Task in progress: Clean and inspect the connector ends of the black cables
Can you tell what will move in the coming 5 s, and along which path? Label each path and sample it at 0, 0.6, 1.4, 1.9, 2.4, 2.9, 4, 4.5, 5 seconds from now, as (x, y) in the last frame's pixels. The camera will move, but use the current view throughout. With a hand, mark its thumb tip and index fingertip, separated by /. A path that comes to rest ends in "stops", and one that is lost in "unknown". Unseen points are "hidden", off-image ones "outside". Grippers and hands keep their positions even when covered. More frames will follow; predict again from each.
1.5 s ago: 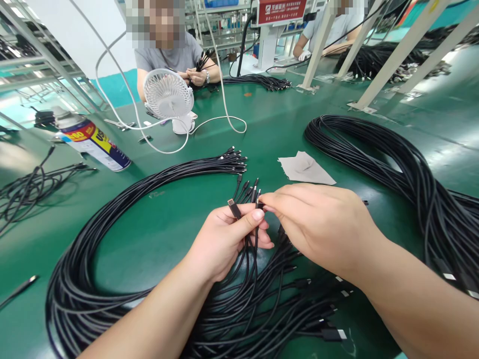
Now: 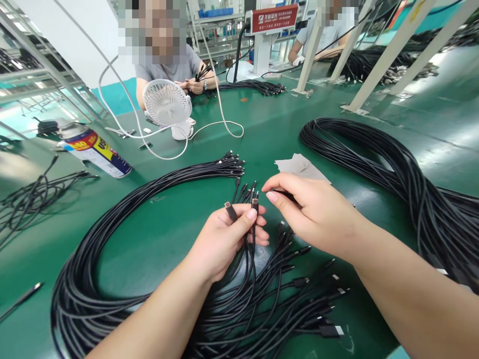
thin black hand tool: (293, 198) (306, 208) (302, 208) (305, 206) (310, 204) (306, 207) (285, 202) (289, 195) (277, 207)
left hand: (265, 206)/(266, 210) (268, 215)/(244, 216) (269, 217)/(244, 218) (270, 216)/(245, 218) (266, 215)/(247, 218) (266, 216)/(245, 217) (270, 216)/(250, 217) (269, 214)/(254, 212) (265, 212)/(263, 206)
right hand: (272, 194)/(264, 195) (267, 208)/(255, 205) (265, 207)/(256, 209) (270, 207)/(255, 205) (272, 206)/(254, 203) (268, 208)/(256, 207) (259, 205)/(254, 200) (265, 195)/(272, 203) (260, 208)/(260, 217)

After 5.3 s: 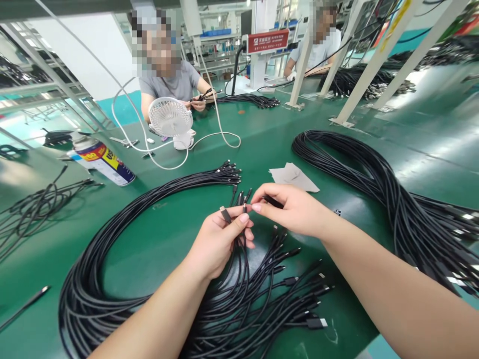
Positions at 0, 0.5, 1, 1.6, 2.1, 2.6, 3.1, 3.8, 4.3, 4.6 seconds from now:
thin black hand tool: (277, 202) (275, 203) (271, 203) (271, 203) (274, 194) (274, 199) (283, 192) (280, 199) (277, 209) (278, 209)
left hand: (256, 214)/(254, 209) (258, 217)/(251, 212) (252, 212)/(253, 207) (250, 211)/(255, 207) (249, 209)/(256, 205) (245, 205)/(248, 201) (244, 205)/(248, 204) (258, 215)/(250, 217) (268, 229)/(254, 224) (265, 229)/(252, 225)
right hand: (254, 206)/(255, 211) (256, 206)/(255, 209) (255, 208)/(250, 210) (255, 205)/(250, 210) (256, 196)/(258, 204) (254, 202)/(252, 204) (254, 195)/(259, 204) (256, 202)/(252, 201) (253, 213)/(257, 223) (258, 211)/(258, 221)

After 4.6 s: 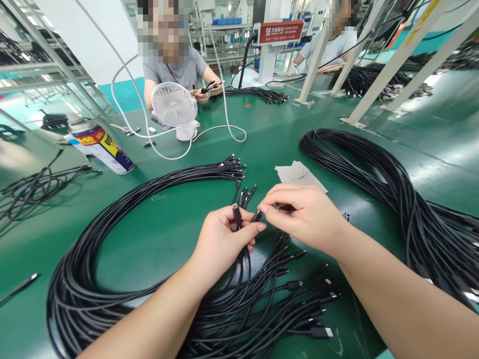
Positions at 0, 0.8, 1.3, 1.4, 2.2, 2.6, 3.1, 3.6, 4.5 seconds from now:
thin black hand tool: (287, 208) (281, 209) (288, 199) (290, 204) (284, 199) (303, 206) (304, 206) (307, 206) (309, 208)
left hand: (272, 228)/(257, 223) (274, 227)/(260, 220) (267, 214)/(272, 225) (266, 216)/(271, 227) (259, 209)/(270, 213) (264, 210)/(270, 221) (266, 213)/(270, 223) (267, 213)/(270, 223) (268, 215)/(268, 227)
right hand: (265, 209)/(264, 219) (259, 206)/(262, 216) (261, 194)/(271, 207) (261, 198)/(258, 201) (271, 198)/(267, 204) (272, 206)/(259, 209) (267, 206)/(259, 210) (272, 209)/(260, 211) (270, 211)/(260, 210)

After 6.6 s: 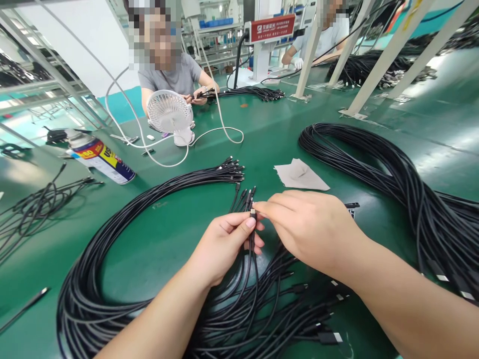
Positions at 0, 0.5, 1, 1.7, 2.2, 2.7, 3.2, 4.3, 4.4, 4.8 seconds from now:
thin black hand tool: (308, 208) (283, 209) (284, 208) (297, 217) (298, 218) (305, 212) (302, 210) (277, 209) (275, 212) (271, 217)
left hand: (265, 216)/(266, 229) (271, 223)/(272, 235) (270, 223)/(251, 227) (271, 229)/(248, 230) (269, 232)/(248, 232) (268, 229)/(248, 231) (269, 228)/(250, 230) stops
right hand: (274, 212)/(258, 212) (260, 205)/(266, 218) (266, 203)/(259, 207) (267, 218)/(260, 224) (266, 221)/(258, 225) (271, 221)/(256, 218) (266, 214)/(258, 215) (265, 212)/(261, 216) (262, 213)/(261, 218) (260, 218)/(258, 223)

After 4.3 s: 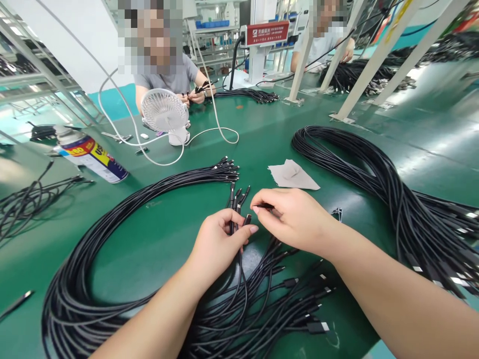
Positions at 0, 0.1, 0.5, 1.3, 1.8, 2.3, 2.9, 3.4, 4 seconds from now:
thin black hand tool: (269, 206) (267, 209) (265, 214) (286, 216) (290, 209) (293, 202) stops
light grey wiping cloth: (293, 176) (293, 176) (293, 176) (293, 176) (293, 176) (286, 175) (250, 244) (256, 220) (252, 231)
right hand: (258, 210)/(255, 215) (256, 211)/(255, 217) (254, 216)/(252, 221) (249, 213)/(254, 221) (278, 195)/(273, 194) (289, 180)/(291, 180) (241, 225)/(257, 220) (252, 200)/(261, 208) (241, 218)/(250, 219)

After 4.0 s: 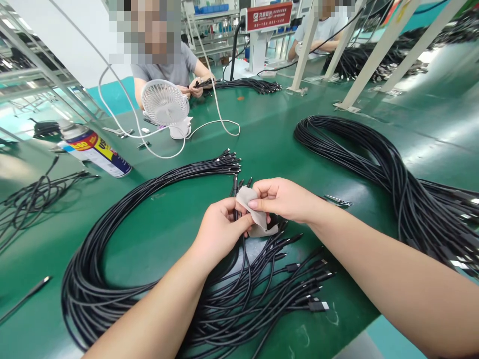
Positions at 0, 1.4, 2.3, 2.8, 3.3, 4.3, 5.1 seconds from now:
bunch of black cables: (243, 253) (245, 255) (245, 257) (245, 257) (247, 256) (253, 254) (248, 248)
light grey wiping cloth: (256, 212) (259, 217) (258, 220) (258, 220) (259, 215) (276, 208) (274, 211)
left hand: (262, 218)/(252, 217) (267, 224)/(259, 220) (267, 227)/(263, 222) (270, 226)/(262, 223) (272, 225)/(258, 220) (273, 220)/(261, 224) (255, 199)/(250, 207)
right hand: (244, 206)/(253, 207) (254, 211)/(267, 216) (252, 210)/(265, 214) (252, 211)/(265, 220) (256, 207)/(272, 212) (254, 196)/(255, 202) (257, 194)/(268, 203)

